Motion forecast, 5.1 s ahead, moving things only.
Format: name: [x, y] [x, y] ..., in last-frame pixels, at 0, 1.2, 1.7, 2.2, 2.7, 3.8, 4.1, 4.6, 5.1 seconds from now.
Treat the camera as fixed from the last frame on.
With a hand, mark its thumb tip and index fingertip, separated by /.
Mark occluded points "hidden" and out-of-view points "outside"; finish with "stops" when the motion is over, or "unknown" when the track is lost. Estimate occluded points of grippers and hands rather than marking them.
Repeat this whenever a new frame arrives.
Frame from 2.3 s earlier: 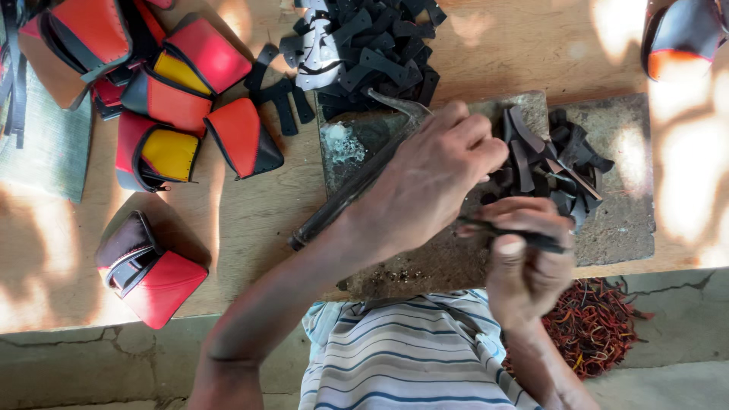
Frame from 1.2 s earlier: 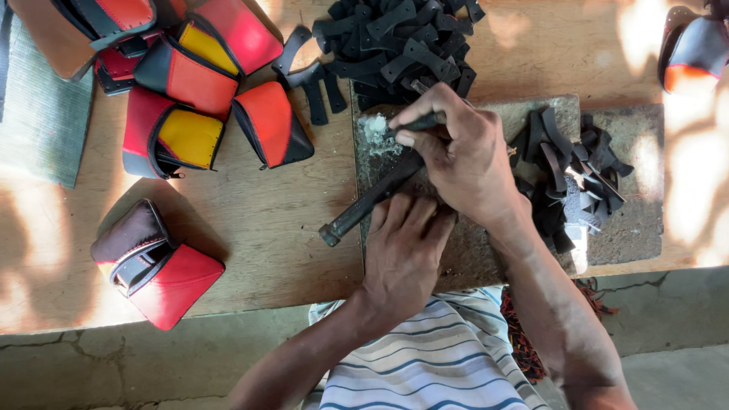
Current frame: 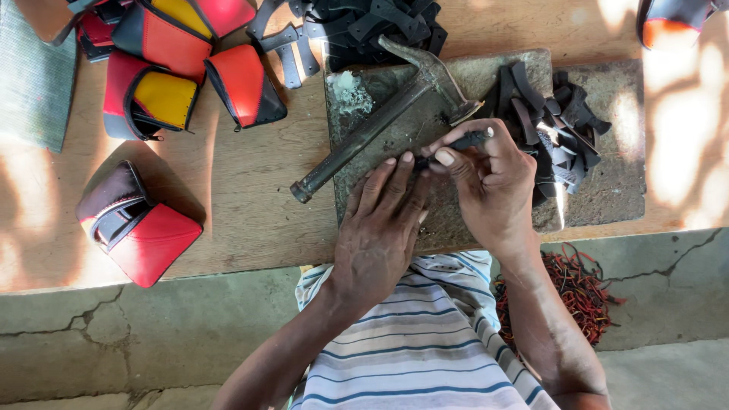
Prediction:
metal claw hammer: [382, 118] [382, 118] [382, 118] [390, 110] [357, 99] [404, 69] [390, 68] [371, 92] [371, 92]
dark metal hole punch: [458, 145] [439, 150] [434, 154] [430, 155] [431, 155] [448, 149] [485, 136] [546, 147] [503, 154]
small black leather strip: [423, 163] [412, 170] [412, 170] [412, 170] [412, 170] [412, 170] [412, 170] [445, 163] [422, 176]
left hand: [423, 216]/[427, 174] [420, 241]/[427, 210] [351, 170]/[341, 146] [359, 152]/[346, 130] [302, 156]/[300, 85] [383, 104]/[381, 61] [391, 103]/[387, 102] [454, 156]/[445, 152] [420, 152]/[403, 152]
right hand: [441, 147]/[451, 138] [430, 153]/[428, 145] [424, 159]/[423, 150] [425, 162]/[420, 154] [426, 161]/[426, 165] [430, 149]/[434, 146] [475, 134]/[471, 127] [536, 148]/[530, 140] [485, 157]/[486, 149]

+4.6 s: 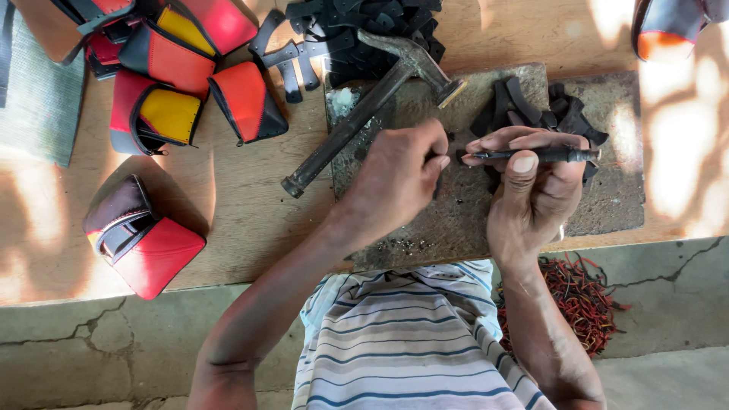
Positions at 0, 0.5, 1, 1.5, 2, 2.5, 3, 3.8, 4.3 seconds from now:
dark metal hole punch: [533, 155] [493, 162] [485, 157] [444, 164] [472, 159] [460, 165] [443, 162] [426, 166] [425, 167]
small black leather strip: [437, 171] [415, 184] [432, 181] [407, 178] [424, 179] [407, 178] stops
left hand: [448, 164]/[439, 160] [415, 161]/[398, 161] [419, 181]/[412, 174] [399, 192]/[381, 113] [402, 189]/[424, 138] [417, 191]/[409, 177] [402, 199]/[398, 184] [407, 234]/[400, 196] [343, 165]/[326, 143]
right hand: [523, 156]/[518, 148] [476, 165]/[478, 157] [465, 158]/[467, 153] [424, 168]/[430, 157] [450, 165]/[454, 151] [447, 166]/[447, 159] [422, 169]/[425, 162] [411, 174]/[412, 166] [418, 175]/[411, 168]

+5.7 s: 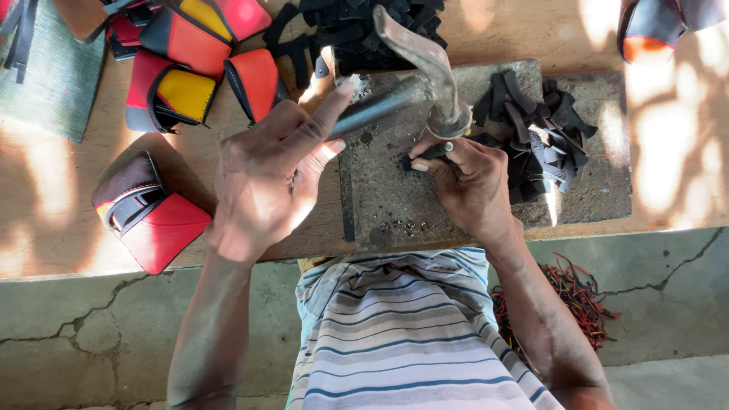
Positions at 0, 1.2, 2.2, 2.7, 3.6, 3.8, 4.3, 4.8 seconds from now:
metal claw hammer: [376, 106] [372, 40] [380, 109] stops
dark metal hole punch: [433, 151] [429, 143] [491, 147] [472, 167] [524, 141] [520, 141] [479, 144] [438, 147]
small black leather strip: [408, 163] [408, 163] [422, 152] hidden hidden hidden hidden hidden
small black leather strip: hidden hidden hidden hidden [509, 74] [450, 129] [415, 153] [402, 160]
left hand: [341, 141]/[348, 91] [313, 107]/[329, 42] [402, 167]/[407, 151] [421, 42]/[446, 14] [465, 90]/[493, 64] [410, 147]/[438, 121] [407, 171]/[409, 105] [400, 175]/[399, 109]
right hand: [419, 159]/[420, 153] [427, 161]/[427, 159] [469, 142]/[465, 136] [451, 168]/[456, 159] [507, 144]/[502, 132] [509, 142]/[504, 134] [457, 145]/[459, 138] [418, 153]/[422, 145]

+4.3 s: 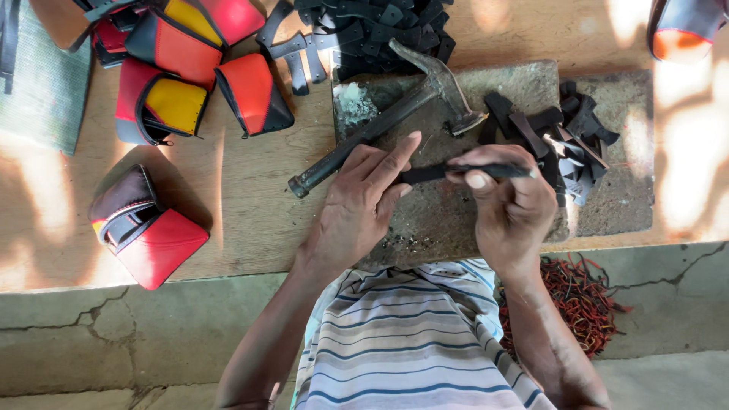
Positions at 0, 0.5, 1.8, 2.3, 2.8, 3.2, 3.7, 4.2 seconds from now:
metal claw hammer: [384, 121] [384, 121] [384, 121] [384, 121] [391, 99] [365, 126] [362, 106] [378, 89]
dark metal hole punch: [492, 170] [448, 169] [439, 167] stops
small black leather strip: [423, 174] [407, 181] stops
left hand: [414, 192]/[417, 126] [406, 194]/[406, 130] [403, 232]/[403, 192] [375, 191]/[372, 184] [368, 133]/[346, 104] [328, 176]/[307, 140] [313, 162]/[323, 104] [291, 168]/[315, 89]
right hand: [468, 171]/[470, 162] [425, 175]/[430, 166] [422, 171]/[420, 168] [425, 173]/[417, 168] [430, 180]/[417, 173] [423, 177]/[421, 173] [435, 177]/[425, 176] [435, 173]/[428, 173]

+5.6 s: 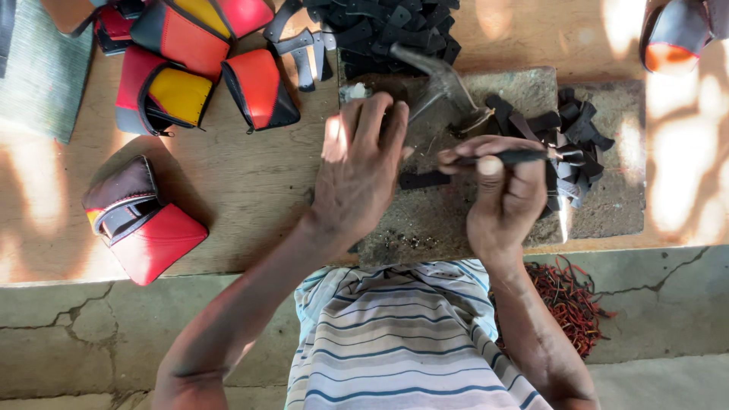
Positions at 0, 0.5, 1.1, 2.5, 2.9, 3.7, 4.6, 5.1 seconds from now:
metal claw hammer: [416, 108] [391, 113] [391, 113] [391, 113] [391, 113] [391, 113] [406, 132] [386, 130]
dark metal hole punch: [501, 157] [524, 154] [498, 147] [447, 156] [439, 158] [439, 158] [440, 166] [434, 161]
small black leather strip: [424, 179] [432, 162] [418, 174] [411, 171] stops
left hand: [409, 149]/[398, 104] [421, 182]/[424, 159] [411, 187]/[405, 164] [408, 194]/[400, 146] [408, 232]/[408, 201] [356, 152]/[346, 127] [310, 157]/[347, 99] [275, 158]/[310, 112]
right hand: [484, 157]/[480, 152] [509, 155]/[506, 147] [478, 145]/[475, 138] [424, 166]/[425, 156] [415, 168]/[421, 159] [415, 163]/[421, 157] [418, 174]/[423, 162] [421, 169]/[423, 166]

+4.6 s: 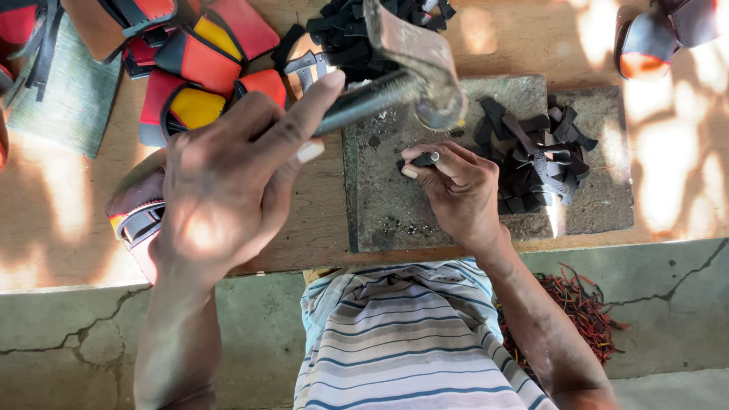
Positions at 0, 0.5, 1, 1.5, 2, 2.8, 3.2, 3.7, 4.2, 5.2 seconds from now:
metal claw hammer: [367, 99] [329, 70] [356, 93] [360, 121] [384, 89] [410, 33] stops
dark metal hole punch: [424, 158] [420, 155] [422, 156] [424, 167] [433, 145] [475, 161] [467, 164] [469, 166] [495, 160] [435, 141]
small black leather strip: [403, 166] [403, 166] [403, 166] [403, 166] [403, 166] [421, 158] hidden hidden hidden hidden
small black leather strip: hidden hidden hidden hidden hidden hidden hidden hidden [500, 100] [397, 156]
left hand: [300, 144]/[323, 84] [266, 137]/[289, 87] [249, 148]/[278, 103] [274, 173]/[351, 112] [363, 129]/[371, 89] [400, 165]/[408, 152] [404, 89]/[406, 93] [489, 97]/[488, 97] [469, 105]/[479, 87] [397, 170]/[391, 111]
right hand: [405, 167]/[408, 155] [408, 164]/[409, 160] [410, 162]/[408, 161] [425, 169]/[406, 154] [420, 151]/[422, 142] [454, 160]/[459, 155] [445, 164]/[449, 157] [449, 167]/[451, 158] [478, 162]/[476, 151] [413, 147]/[421, 137]

